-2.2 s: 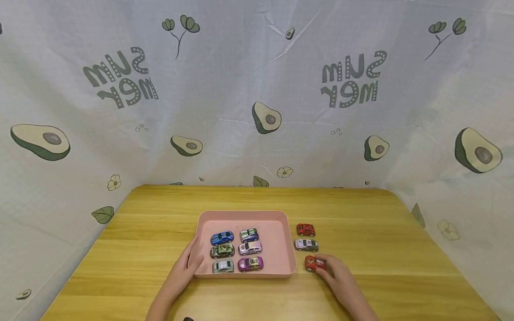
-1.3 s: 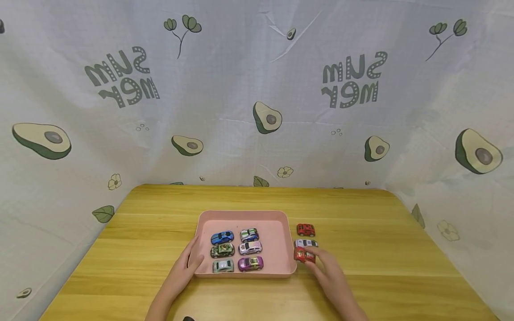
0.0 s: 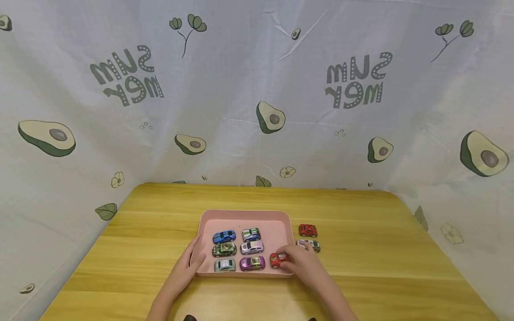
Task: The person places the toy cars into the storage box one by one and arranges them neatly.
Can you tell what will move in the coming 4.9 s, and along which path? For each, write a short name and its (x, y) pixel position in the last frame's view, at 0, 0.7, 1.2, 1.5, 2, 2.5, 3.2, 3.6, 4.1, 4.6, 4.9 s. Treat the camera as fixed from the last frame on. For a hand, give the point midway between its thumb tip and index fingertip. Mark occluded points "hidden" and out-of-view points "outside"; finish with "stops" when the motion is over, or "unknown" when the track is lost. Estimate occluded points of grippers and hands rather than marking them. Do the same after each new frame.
white toy car: (309, 245) (309, 245) (309, 245) (309, 245) (309, 245) (308, 243) (309, 244) (310, 245) (311, 243) (311, 236) (307, 232)
right hand: (288, 261) (288, 264) (287, 262) (291, 255) (307, 241) (316, 241) (319, 246) (320, 247) (321, 245) (321, 238) (318, 234)

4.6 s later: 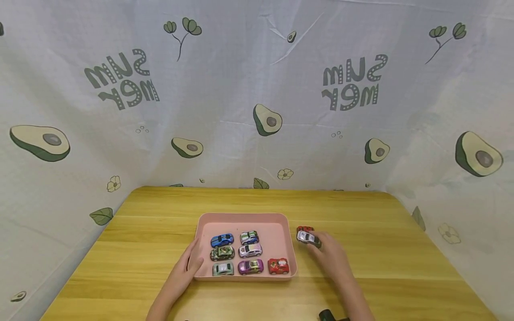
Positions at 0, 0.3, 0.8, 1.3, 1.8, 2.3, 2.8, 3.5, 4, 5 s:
white toy car: (308, 239) (305, 235) (294, 235) (284, 239) (279, 244) (276, 249) stops
right hand: (319, 240) (316, 236) (305, 238) (295, 241) (289, 245) (287, 249) (287, 250) (286, 247) (291, 239) (309, 236)

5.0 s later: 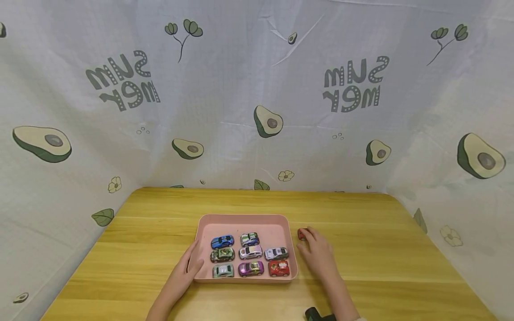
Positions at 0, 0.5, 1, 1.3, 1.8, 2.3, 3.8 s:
dark red toy car: (304, 234) (305, 234) (305, 234) (306, 233) (306, 233) (306, 234) (274, 236)
right hand: (310, 238) (312, 239) (316, 236) (316, 233) (318, 234) (317, 234) (283, 237)

